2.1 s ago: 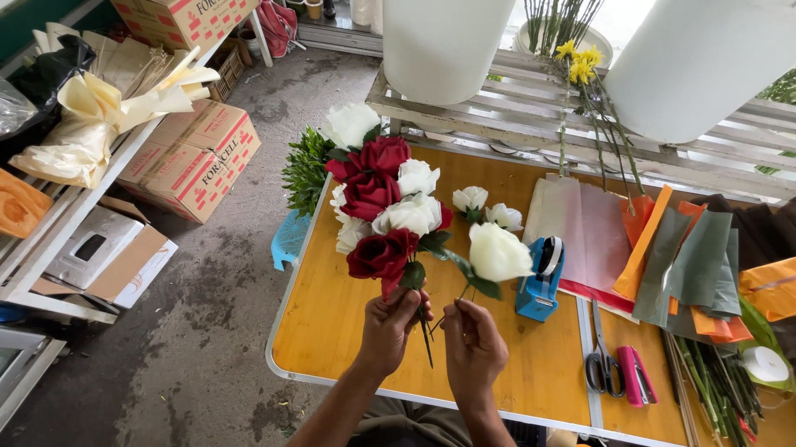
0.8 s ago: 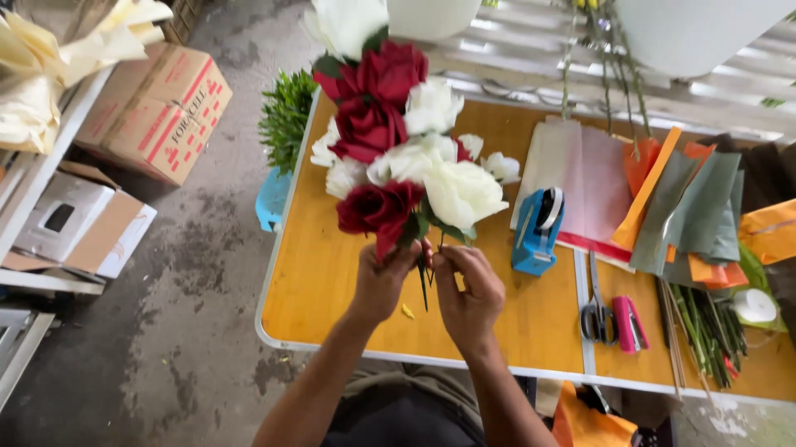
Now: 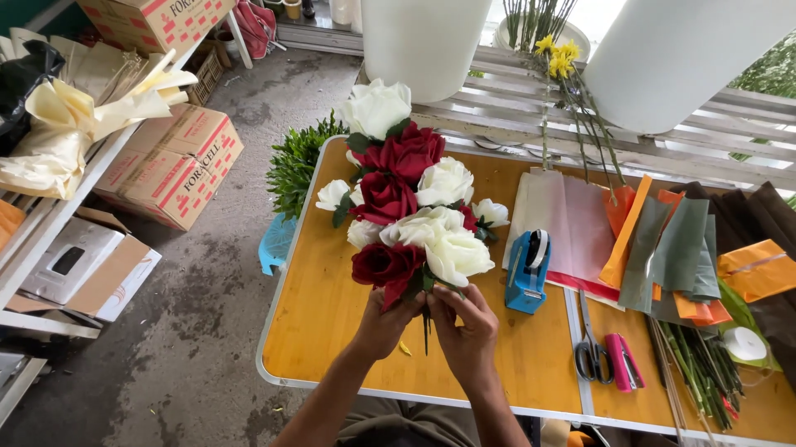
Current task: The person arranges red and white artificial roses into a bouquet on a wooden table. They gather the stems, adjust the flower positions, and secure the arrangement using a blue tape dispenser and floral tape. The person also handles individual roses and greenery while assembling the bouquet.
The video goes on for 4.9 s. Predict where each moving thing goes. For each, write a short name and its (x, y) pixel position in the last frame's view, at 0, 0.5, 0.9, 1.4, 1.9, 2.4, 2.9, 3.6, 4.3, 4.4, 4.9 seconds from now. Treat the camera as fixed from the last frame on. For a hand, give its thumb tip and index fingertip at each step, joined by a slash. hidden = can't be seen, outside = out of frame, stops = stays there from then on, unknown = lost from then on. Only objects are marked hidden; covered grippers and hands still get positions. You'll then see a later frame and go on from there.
bouquet of red and white roses: (396, 205) (406, 197) (409, 199) (429, 202) (400, 192) (308, 192) (237, 215) (350, 213) (371, 173) (373, 171) (379, 186)
large cream-white rose: (456, 255) (466, 243) (450, 249) (471, 255) (407, 230) (276, 265) (219, 283) (335, 268) (375, 209) (381, 212) (398, 232)
white rose with stem: (490, 214) (490, 214) (490, 214) (490, 214) (490, 214) (490, 214) (490, 214) (490, 214) (480, 197) (442, 194) (449, 210)
left hand: (422, 294)/(429, 294) (429, 289)/(425, 306) (416, 291)/(426, 294) (424, 295)/(428, 298) (410, 284)/(415, 290) (331, 299)/(344, 296) (289, 316)/(301, 302) (370, 314)/(376, 313) (395, 264)/(403, 268) (401, 262)/(411, 275) (408, 271)/(414, 281)
right hand: (431, 300)/(433, 290) (435, 298)/(436, 280) (421, 303)/(418, 278) (428, 305)/(424, 276) (426, 308)/(426, 287) (421, 316)/(420, 299) (364, 240)/(367, 234) (464, 271)/(471, 262) (455, 305)/(455, 288) (437, 304)/(440, 284) (425, 303)/(426, 279)

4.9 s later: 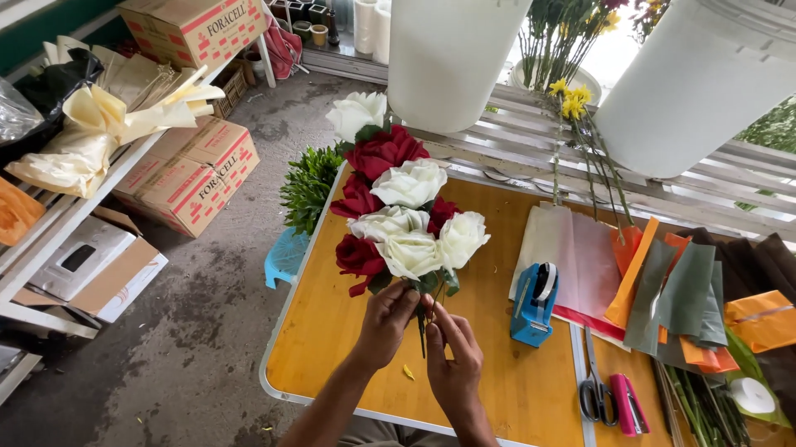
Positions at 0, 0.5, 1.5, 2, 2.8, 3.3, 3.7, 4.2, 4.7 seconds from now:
bouquet of red and white roses: (396, 209) (403, 209) (411, 213) (413, 213) (431, 214) (445, 227) (444, 231) (429, 233) (442, 226)
large cream-white rose: (410, 255) (421, 248) (403, 263) (421, 261) (455, 257) (478, 287) (469, 287) (450, 291) (472, 280)
white rose with stem: (461, 237) (466, 240) (461, 262) (468, 257) (490, 253) (509, 275) (511, 276) (497, 275) (507, 267)
left hand: (417, 293)/(422, 304) (421, 293)/(431, 304) (425, 300)/(433, 313) (426, 297)/(437, 300) (439, 298)/(451, 300) (443, 311)/(459, 310) (444, 313)/(453, 330) (442, 316)/(451, 294) (443, 313)/(453, 315)
right hand: (432, 327)/(434, 303) (433, 334)/(441, 309) (441, 341)/(444, 319) (439, 338)/(442, 314) (445, 331)/(452, 310) (448, 329)/(456, 318) (457, 328)/(462, 313) (451, 330)/(457, 312) (455, 323)/(463, 314)

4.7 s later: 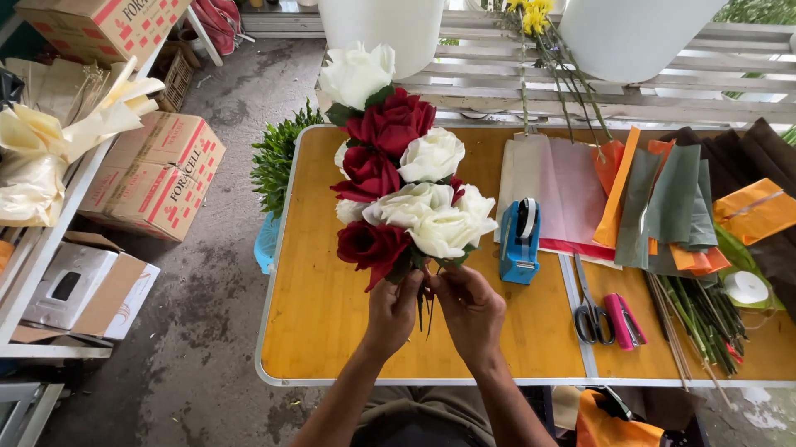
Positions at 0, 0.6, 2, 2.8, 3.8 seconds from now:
bouquet of red and white roses: (400, 184) (390, 194) (266, 220) (396, 185) (384, 202)
large cream-white rose: (443, 233) (434, 244) (267, 284) (386, 230) (368, 257)
white rose with stem: (474, 214) (468, 213) (326, 245) (440, 220) (412, 235)
left hand: (418, 274)/(429, 273) (428, 275)/(434, 261) (334, 303)/(336, 328) (415, 281)/(423, 285) (430, 282)/(443, 287)
right hand: (431, 282)/(439, 271) (437, 281)/(442, 270) (339, 303)/(337, 291) (419, 297)/(416, 259) (433, 285)/(419, 294)

